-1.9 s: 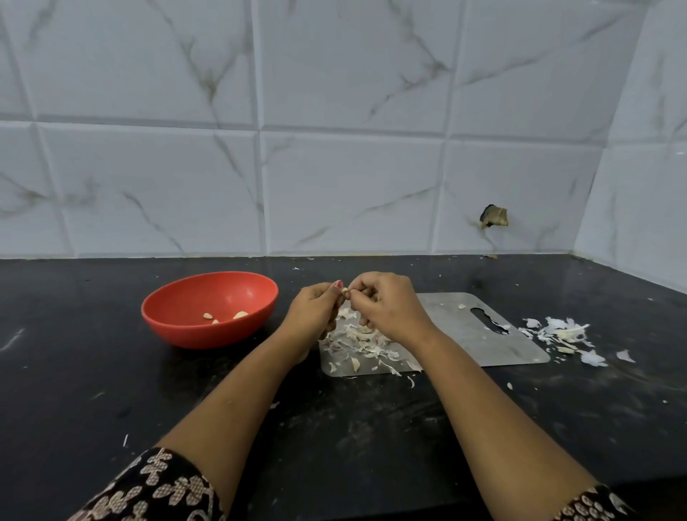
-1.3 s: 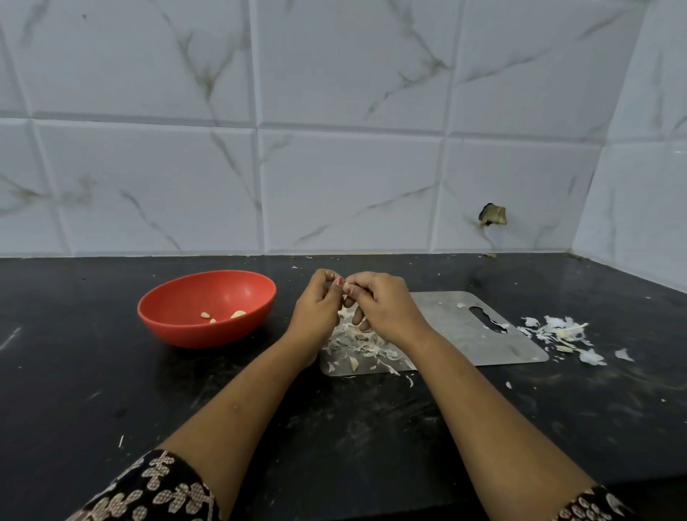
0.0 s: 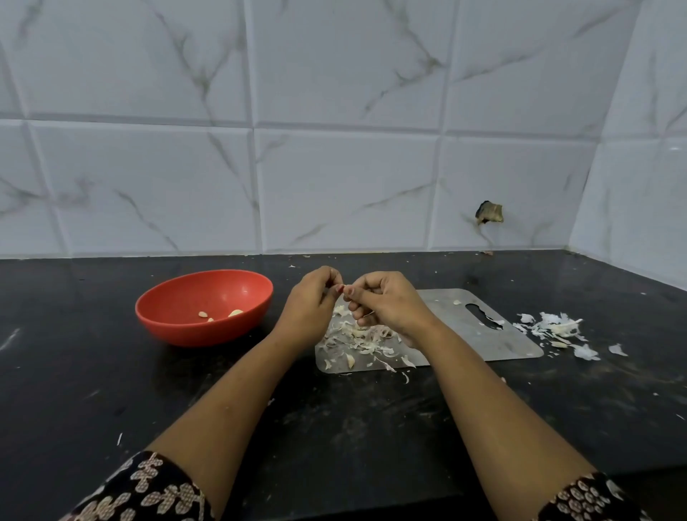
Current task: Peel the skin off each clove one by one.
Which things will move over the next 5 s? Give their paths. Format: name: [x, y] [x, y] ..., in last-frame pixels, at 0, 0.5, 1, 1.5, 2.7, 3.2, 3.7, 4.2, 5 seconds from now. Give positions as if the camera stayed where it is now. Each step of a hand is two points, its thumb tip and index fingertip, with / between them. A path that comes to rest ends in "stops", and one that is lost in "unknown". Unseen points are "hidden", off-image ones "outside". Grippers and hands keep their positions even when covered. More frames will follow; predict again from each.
garlic clove: [346, 288] [363, 275] [349, 288] [345, 292] [346, 281] [343, 276] [346, 285] [348, 284] [340, 278]
left hand: [338, 285]/[340, 291] [336, 312]/[351, 311] [345, 286]/[345, 285] [339, 288]/[342, 290] [348, 281]/[351, 277] [344, 278]/[347, 276] [344, 285]/[350, 289] [346, 286]/[350, 288] [339, 282]/[341, 283]
right hand: [343, 289]/[342, 298] [362, 271]/[355, 283] [349, 285]/[342, 296] [346, 289]/[340, 308] [347, 286]/[346, 286] [343, 280]/[347, 285] [344, 286]/[349, 283] [347, 284]/[351, 287] [355, 285]/[352, 285]

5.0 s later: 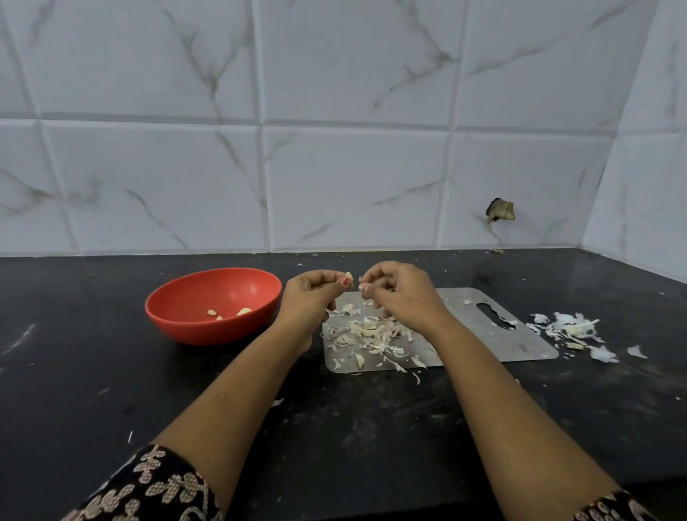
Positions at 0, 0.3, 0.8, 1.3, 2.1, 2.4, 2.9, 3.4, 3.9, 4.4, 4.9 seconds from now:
garlic clove: [349, 277] [357, 282] [358, 284] [352, 275] [359, 292] [357, 292] [355, 292] [358, 293] [355, 287] [355, 289] [354, 293]
left hand: [348, 281]/[350, 281] [357, 283]/[357, 282] [357, 286]/[359, 286] [354, 277]/[351, 279] [360, 295]/[352, 291] [357, 295]/[354, 294] [357, 295]/[354, 286] [358, 295]/[351, 297] [354, 289]/[357, 288] [356, 294]/[358, 297] [353, 292]/[355, 302]
right hand: [364, 284]/[361, 284] [364, 282]/[357, 287] [365, 285]/[358, 290] [370, 303]/[369, 308] [361, 292]/[358, 289] [361, 292]/[354, 289] [360, 294]/[357, 291] [358, 294]/[353, 291] [358, 282]/[354, 281] [354, 284]/[351, 284] [356, 291]/[350, 283]

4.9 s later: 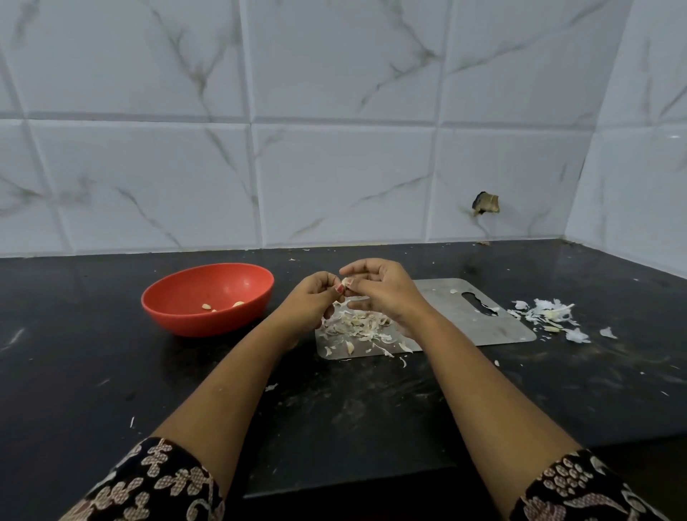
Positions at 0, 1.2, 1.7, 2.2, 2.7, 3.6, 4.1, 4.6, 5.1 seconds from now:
garlic clove: hidden hidden hidden hidden [364, 312] [352, 286] [352, 287] [344, 277] [340, 282]
left hand: [342, 283]/[344, 292] [214, 261]/[228, 258] [182, 274]/[192, 272] [242, 269]/[245, 264] [345, 309]/[354, 308] [348, 302]/[352, 292] [352, 286]/[348, 295] [338, 275]/[339, 291] [336, 273]/[338, 291]
right hand: [346, 282]/[340, 275] [331, 278]/[320, 273] [239, 297]/[224, 285] [325, 259]/[315, 260] [365, 318]/[354, 314] [351, 292]/[346, 295] [361, 296]/[353, 291] [348, 281]/[351, 296] [345, 279]/[347, 297]

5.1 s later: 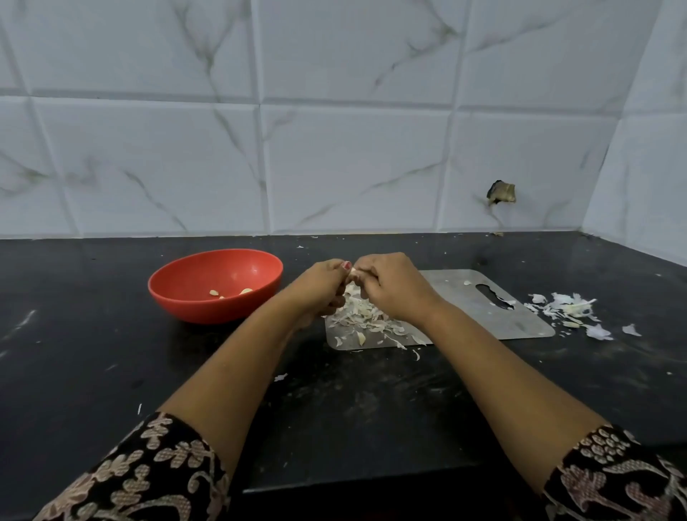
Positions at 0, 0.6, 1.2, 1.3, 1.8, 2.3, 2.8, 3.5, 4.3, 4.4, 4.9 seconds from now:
garlic clove: [352, 271] [360, 250] [360, 257] [361, 258] [355, 257] [354, 271] [364, 269] [356, 280] [366, 280] [356, 275] [357, 274]
left hand: [348, 261]/[350, 280] [350, 254]/[352, 260] [352, 256]/[359, 267] [351, 257]/[359, 265] [348, 251]/[358, 256] [350, 267]/[354, 282] [366, 269]/[369, 284] [357, 277]/[358, 291] [363, 280]/[354, 293] [351, 276]/[359, 283] [351, 274]/[367, 259]
right hand: [357, 268]/[359, 287] [358, 253]/[356, 269] [370, 263]/[365, 262] [371, 262]/[368, 267] [364, 267]/[363, 272] [367, 270]/[362, 275] [372, 265]/[365, 271] [397, 275]/[383, 283] [378, 272]/[368, 275] [371, 282]/[358, 274] [359, 273]/[355, 272]

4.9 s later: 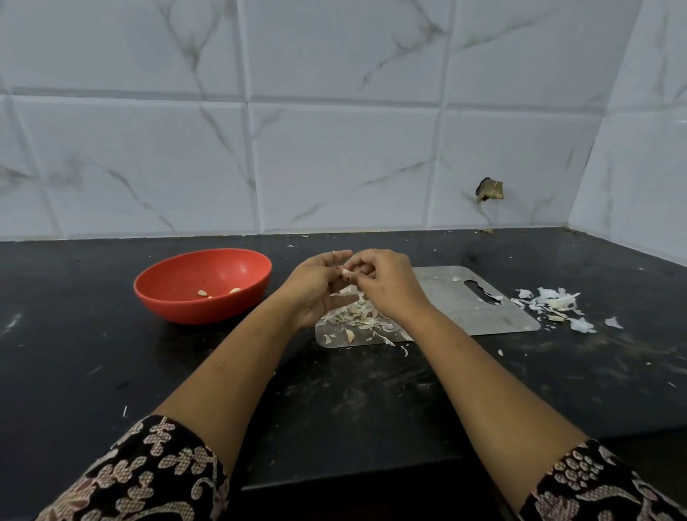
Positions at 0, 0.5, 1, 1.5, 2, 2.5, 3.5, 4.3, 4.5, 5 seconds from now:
garlic clove: [346, 272] [353, 258] [359, 263] [352, 260] [352, 265] [354, 272] [350, 273] [346, 271] [350, 270] [352, 271]
left hand: [340, 272]/[356, 257] [347, 260]/[355, 257] [361, 265]/[369, 265] [351, 262]/[358, 260] [345, 264]/[355, 267] [345, 272]/[355, 275] [342, 268]/[346, 271] [341, 269]/[344, 263] [348, 267]/[346, 264] [347, 269]/[348, 263]
right hand: [347, 271]/[344, 270] [358, 258]/[355, 257] [358, 248]/[362, 261] [353, 261]/[358, 262] [355, 264]/[357, 264] [355, 268]/[358, 270] [362, 263]/[354, 270] [350, 267]/[347, 274] stops

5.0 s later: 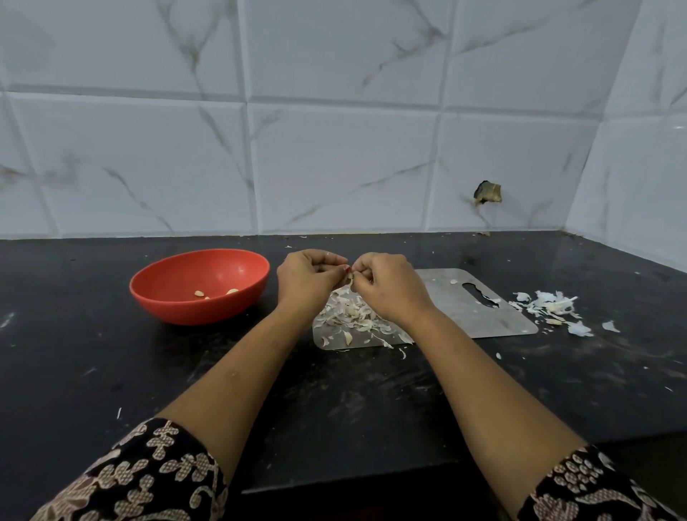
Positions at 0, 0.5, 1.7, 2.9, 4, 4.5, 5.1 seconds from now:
left hand: [346, 271]/[346, 265] [346, 268]/[354, 269] [339, 260]/[341, 264] [339, 263]/[340, 264] [348, 269]/[353, 268] [345, 276]/[349, 274] [228, 256]/[234, 250]
right hand: [353, 271]/[351, 278] [349, 266]/[352, 277] [344, 272]/[344, 270] [351, 268]/[349, 276] [382, 267]/[381, 283] [362, 267]/[368, 267] [278, 246]/[273, 245]

